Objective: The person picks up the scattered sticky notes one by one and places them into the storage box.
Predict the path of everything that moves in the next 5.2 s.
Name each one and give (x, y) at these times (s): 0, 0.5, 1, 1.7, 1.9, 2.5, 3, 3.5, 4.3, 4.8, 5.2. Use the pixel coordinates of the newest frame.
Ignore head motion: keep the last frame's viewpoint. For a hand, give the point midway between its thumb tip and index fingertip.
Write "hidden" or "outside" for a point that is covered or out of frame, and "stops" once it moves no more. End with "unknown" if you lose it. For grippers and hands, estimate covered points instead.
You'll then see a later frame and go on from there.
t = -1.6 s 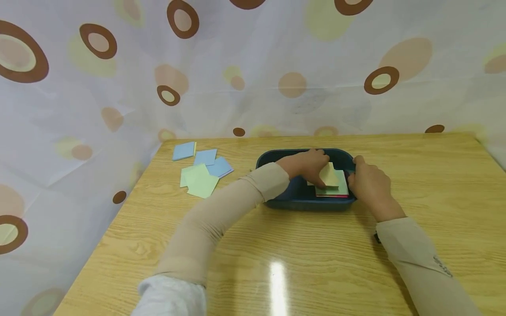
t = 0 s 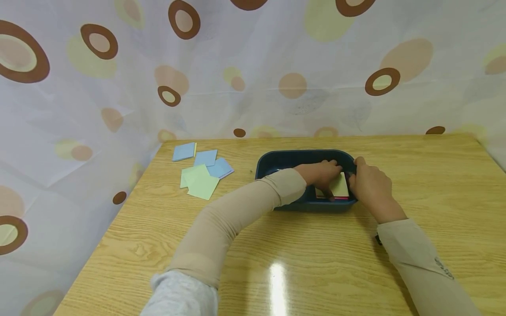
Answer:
light green sticky note pad: (203, 184) (203, 184) (203, 184) (203, 184) (203, 184) (206, 184) (207, 183) (211, 177) (270, 156) (321, 174) (335, 182)
left hand: (340, 185) (339, 185) (332, 172) (230, 165) (220, 175) (218, 184) (220, 184) (223, 176) (280, 156) (329, 174) (339, 184)

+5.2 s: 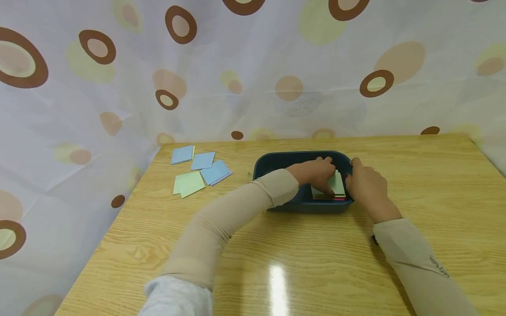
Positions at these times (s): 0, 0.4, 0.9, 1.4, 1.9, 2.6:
left hand: (335, 185) (336, 185) (336, 186) (337, 187) (333, 176) (255, 150)

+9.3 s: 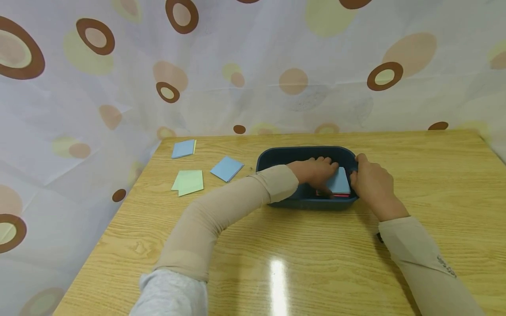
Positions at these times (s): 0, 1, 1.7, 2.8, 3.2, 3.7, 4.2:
light green sticky note pad: (191, 183) (191, 183) (191, 183) (193, 179) (195, 179) (198, 172) (252, 148)
left hand: (339, 181) (349, 181) (315, 164) (201, 179) (203, 178) (206, 171) (258, 152)

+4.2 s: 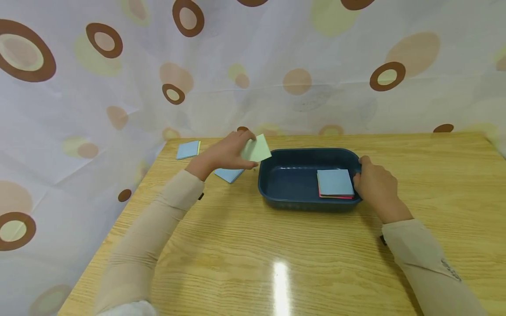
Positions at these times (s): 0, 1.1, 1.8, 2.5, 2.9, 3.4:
light green sticky note pad: (256, 149) (340, 180) (340, 182) (339, 183) stops
left hand: (262, 153) (340, 181) (340, 185) (340, 185) (332, 163) (248, 158)

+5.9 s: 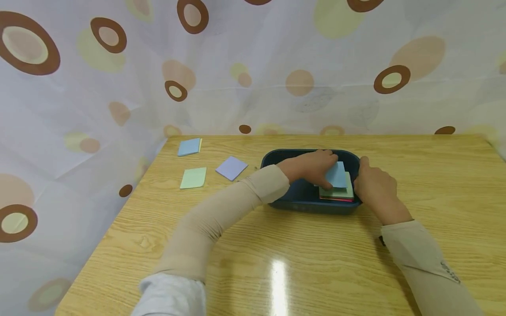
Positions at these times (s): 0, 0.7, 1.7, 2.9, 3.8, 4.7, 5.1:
blue sticky note pad: (334, 175) (339, 184) (339, 185) stops
purple sticky note pad: (232, 169) (232, 169) (232, 169) (232, 169) (231, 172) (233, 167) (265, 150)
left hand: (337, 174) (343, 184) (344, 185) (240, 159) (243, 171) (243, 166) (273, 152)

